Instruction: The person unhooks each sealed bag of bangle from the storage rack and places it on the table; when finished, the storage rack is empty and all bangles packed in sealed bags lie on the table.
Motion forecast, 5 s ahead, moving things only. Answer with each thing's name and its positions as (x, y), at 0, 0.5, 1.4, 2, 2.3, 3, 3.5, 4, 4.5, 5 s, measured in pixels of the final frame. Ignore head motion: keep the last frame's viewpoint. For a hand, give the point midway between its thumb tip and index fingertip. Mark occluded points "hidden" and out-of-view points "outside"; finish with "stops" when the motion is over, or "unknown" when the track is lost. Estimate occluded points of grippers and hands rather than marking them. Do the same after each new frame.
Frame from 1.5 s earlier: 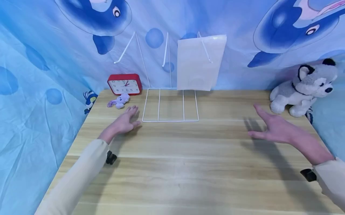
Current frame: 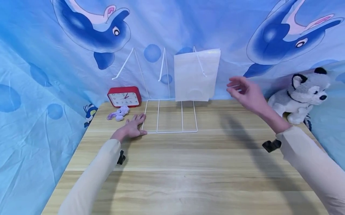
white sealed bag with pale bangle: (195, 76) (195, 76) (195, 80) (196, 78) (192, 79) (193, 79) (197, 81) (200, 91) (204, 98) (207, 101)
right hand: (226, 85) (219, 67) (214, 64) (212, 56) (208, 56) (204, 58) (205, 60) (208, 65) (212, 71) (218, 74)

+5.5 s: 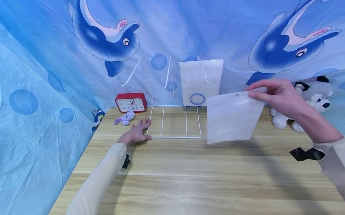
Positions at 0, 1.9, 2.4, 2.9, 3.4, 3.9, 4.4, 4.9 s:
white sealed bag with pale bangle: (233, 117) hidden hidden (303, 157) (299, 156) (299, 156) (289, 163) (289, 163)

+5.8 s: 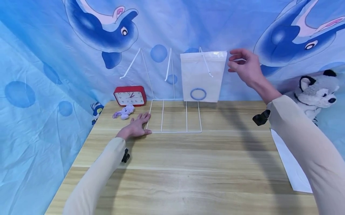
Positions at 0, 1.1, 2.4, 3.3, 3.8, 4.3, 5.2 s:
sealed bag with blue bangle: (202, 77) (203, 77) (202, 77) (202, 77) (203, 77) (206, 88) (213, 101)
right hand: (226, 56) (223, 58) (220, 57) (207, 55) (207, 57) (211, 64) (222, 78)

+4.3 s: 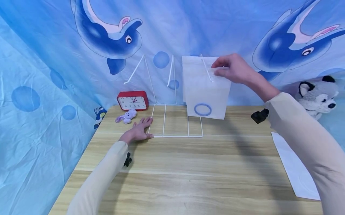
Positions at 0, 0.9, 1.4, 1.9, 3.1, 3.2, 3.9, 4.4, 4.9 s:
sealed bag with blue bangle: (207, 93) (214, 106) (233, 112) (256, 118) (253, 124) (252, 124) stops
right hand: (211, 69) (221, 82) (243, 89) (269, 99) (260, 97) (259, 98) (253, 102) (251, 104) (251, 104)

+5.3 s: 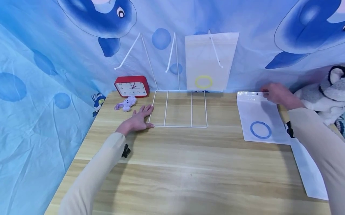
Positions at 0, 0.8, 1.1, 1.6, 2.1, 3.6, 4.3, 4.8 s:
sealed bag with blue bangle: (261, 116) (259, 118) (259, 118) (259, 119) (268, 129) stops
right hand: (263, 94) (259, 95) (258, 95) (259, 95) (247, 76) (234, 41) (226, 38) (216, 38)

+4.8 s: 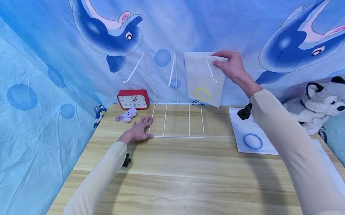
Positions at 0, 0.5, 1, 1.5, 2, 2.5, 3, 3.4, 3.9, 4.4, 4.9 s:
sealed bag with yellow bangle: (205, 80) (206, 80) (208, 88) (209, 94) (212, 101) (214, 106) (221, 120) (229, 147) (223, 167) (221, 169) (220, 170)
right hand: (211, 57) (212, 58) (215, 63) (218, 69) (221, 77) (225, 80) (234, 99) (242, 129) (231, 136) (223, 137) (220, 139)

